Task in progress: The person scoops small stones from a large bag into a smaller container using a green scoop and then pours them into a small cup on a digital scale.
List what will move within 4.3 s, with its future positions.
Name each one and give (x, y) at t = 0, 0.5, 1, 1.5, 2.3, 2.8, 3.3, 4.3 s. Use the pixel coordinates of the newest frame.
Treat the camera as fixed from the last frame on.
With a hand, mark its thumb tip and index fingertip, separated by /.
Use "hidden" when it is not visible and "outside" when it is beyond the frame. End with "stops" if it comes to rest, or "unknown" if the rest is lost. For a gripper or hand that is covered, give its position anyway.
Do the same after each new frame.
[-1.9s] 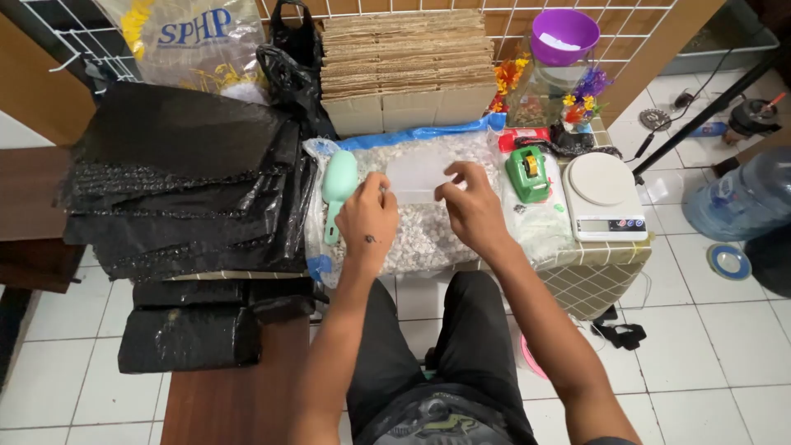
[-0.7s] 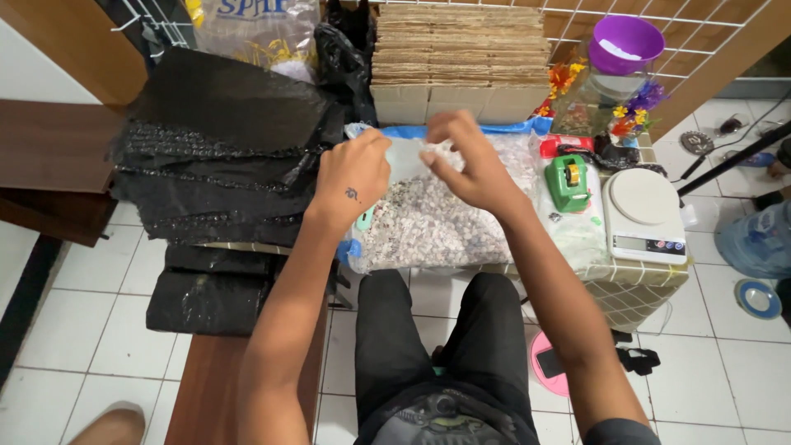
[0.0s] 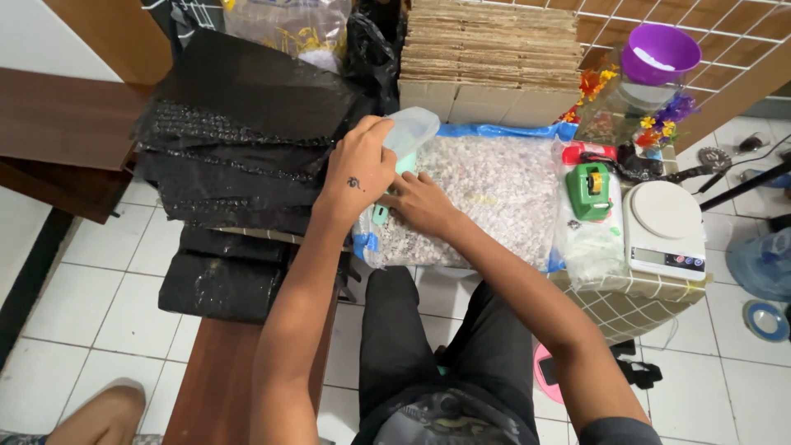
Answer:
mint green plastic scoop: (395, 180) (426, 163) (399, 206) (387, 220) (411, 208) (408, 193) (408, 198) (432, 193)
small clear plastic bag: (409, 131) (397, 115) (403, 117) (404, 123) stops
left hand: (382, 148)/(391, 126) (370, 140)/(381, 109) (379, 144)/(386, 114) (381, 148)/(391, 118) stops
right hand: (392, 211)/(384, 204) (431, 170)/(433, 150) (393, 206)/(407, 188) (387, 231)/(391, 221) (405, 226)/(392, 205) (405, 212)/(400, 199) (394, 225)/(393, 211) (418, 231)/(415, 206)

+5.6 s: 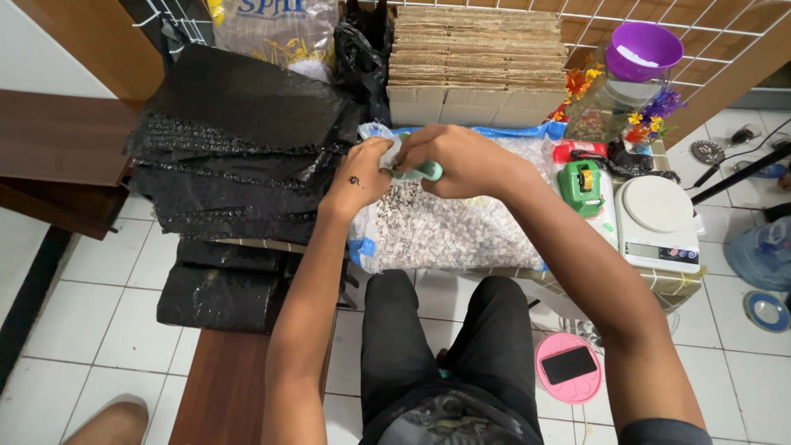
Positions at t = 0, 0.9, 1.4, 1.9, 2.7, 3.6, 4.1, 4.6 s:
mint green plastic scoop: (414, 169) (454, 152) (393, 206) (388, 204) (396, 197) (428, 209) (423, 175) (406, 162)
small clear plastic bag: (389, 153) (393, 146) (390, 141) (390, 138) (384, 130) (396, 143) (390, 167) (391, 170)
left hand: (382, 171)/(395, 145) (378, 159)/(381, 134) (376, 156)/(376, 131) (377, 153)/(376, 127) (370, 147)/(370, 120) (380, 158)/(383, 131) (382, 175)/(397, 147) (387, 174)/(401, 145)
right hand: (422, 181)/(407, 174) (462, 169)/(455, 149) (401, 211)/(392, 201) (392, 229)/(379, 214) (399, 229)/(382, 214) (436, 253)/(424, 236) (446, 202)/(417, 196) (417, 162)/(394, 163)

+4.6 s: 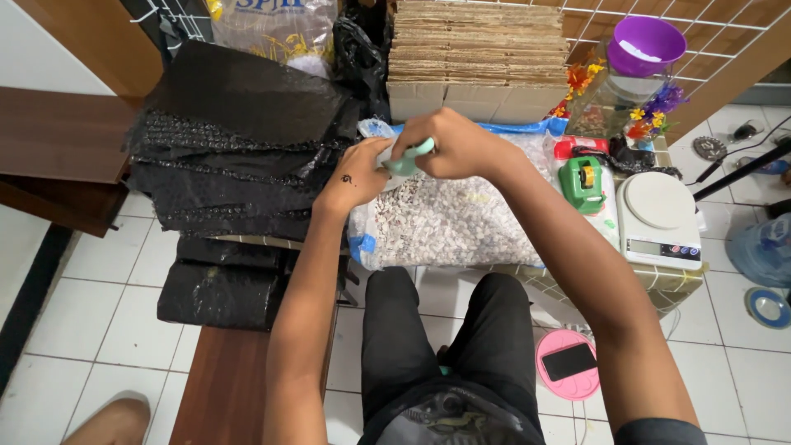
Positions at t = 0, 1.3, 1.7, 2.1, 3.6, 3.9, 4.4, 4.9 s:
mint green plastic scoop: (407, 158) (387, 215) (383, 206) (382, 203) (425, 206) (428, 194) (417, 176) (414, 164)
small clear plastic bag: (392, 167) (390, 148) (390, 145) (389, 146) (392, 145) (395, 151) (391, 164) (393, 169)
left hand: (387, 171)/(401, 142) (375, 161)/(376, 137) (376, 156)/(374, 131) (375, 155)/(373, 130) (378, 158)/(379, 130) (383, 164)/(392, 135) (388, 178)/(391, 144) (383, 176)/(391, 143)
right hand: (418, 158)/(395, 160) (397, 222)/(384, 210) (382, 238)/(373, 220) (393, 241)/(370, 214) (427, 244)/(418, 234) (438, 234)/(425, 220) (446, 202)/(417, 197) (440, 169)/(408, 179)

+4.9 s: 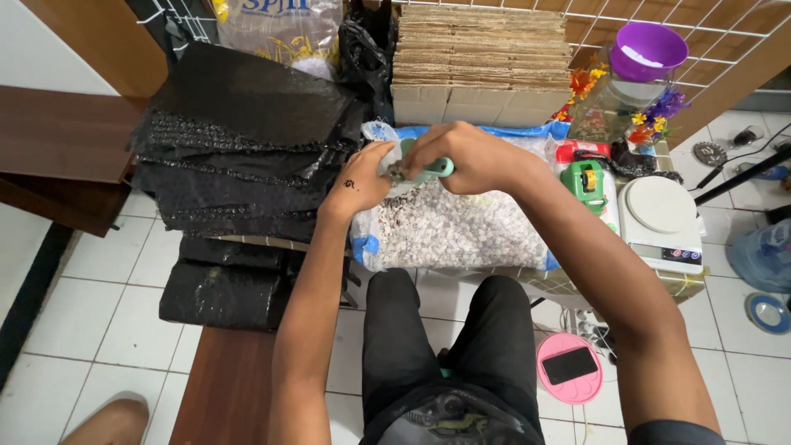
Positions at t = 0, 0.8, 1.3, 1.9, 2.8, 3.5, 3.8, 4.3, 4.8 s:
mint green plastic scoop: (420, 164) (470, 139) (403, 191) (389, 193) stops
small clear plastic bag: (397, 171) (403, 158) (426, 144) (469, 166) (495, 168) (502, 164) (502, 171) (532, 175) (581, 183)
left hand: (387, 178)/(395, 145) (390, 166)/(392, 137) (410, 155)/(419, 114) (452, 173)/(482, 140) (464, 154)/(485, 149) (479, 151)/(498, 146) (485, 154)/(495, 147) (509, 157)/(524, 159) (561, 167)/(576, 168)
right hand: (444, 171)/(412, 181) (477, 167)/(458, 148) (428, 223)/(395, 197) (487, 168)/(486, 134) (523, 152)/(520, 126) (526, 153)/(524, 130) (526, 172)/(520, 153) (563, 172)/(554, 162) (619, 177)/(613, 176)

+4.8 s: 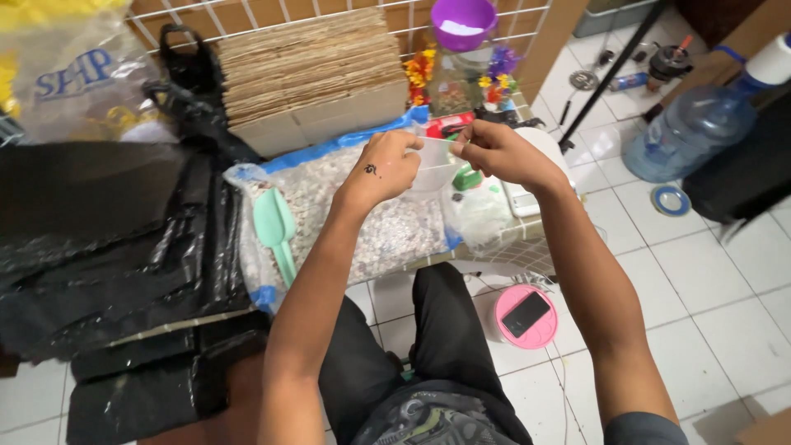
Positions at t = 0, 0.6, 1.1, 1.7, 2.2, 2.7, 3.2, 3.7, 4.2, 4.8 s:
small clear plastic bag: (433, 166) (481, 159) (494, 160) (527, 160) (540, 140) (535, 146) (542, 147) (547, 145) (543, 149) (541, 144)
left hand: (407, 158)/(426, 153) (458, 157)/(465, 147) (478, 155)/(489, 147) (509, 148)/(522, 143) (527, 122)/(539, 123) (526, 126)/(536, 122) (533, 127)/(547, 120) (549, 121)/(552, 113) (526, 133)/(535, 129) (537, 125)/(543, 119)
right hand: (461, 150)/(458, 150) (563, 197)/(553, 192) (574, 203)/(558, 195) (547, 161)/(554, 147) (582, 125)/(554, 124) (563, 130)/(547, 127) (572, 127)/(555, 123) (574, 120)/(568, 117) (577, 127)/(565, 132) (564, 120)/(551, 120)

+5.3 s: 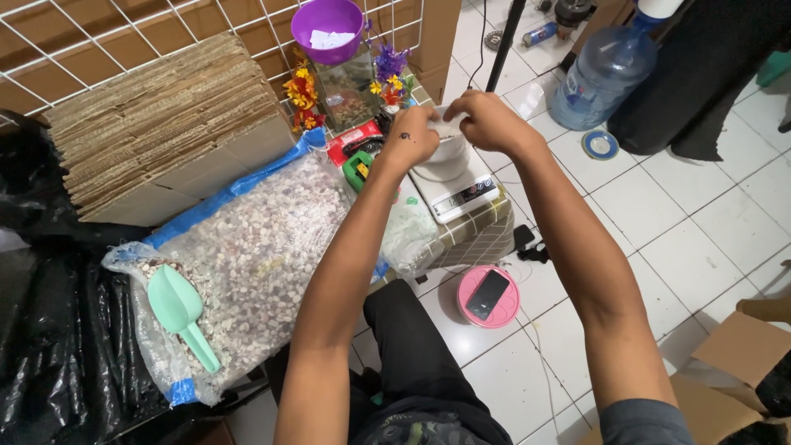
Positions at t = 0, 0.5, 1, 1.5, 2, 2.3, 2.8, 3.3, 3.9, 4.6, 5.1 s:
mint green plastic scoop: (180, 313) (180, 313) (180, 313) (180, 313) (180, 313) (172, 316) (169, 303) (181, 268) (160, 297) (198, 259) (241, 238)
small clear plastic bag: (445, 145) (445, 143) (445, 142) (426, 153) stops
left hand: (433, 131)/(438, 120) (433, 130)/(438, 122) (434, 117)/(438, 109) (374, 171)/(380, 158) (200, 294)/(195, 278) (146, 331)/(144, 315) (112, 351)/(132, 318) (131, 309)/(144, 290) (131, 290)/(138, 275) (135, 301)/(119, 279) (195, 278)/(176, 257)
right hand: (466, 120)/(446, 120) (459, 122)/(443, 122) (463, 114)/(455, 112) (418, 124)/(409, 121) (255, 277)/(245, 272) (212, 336)/(203, 332) (205, 325)/(158, 314) (185, 275)/(173, 259) (188, 311)/(145, 304) (223, 268)/(206, 247) (277, 242)/(257, 227)

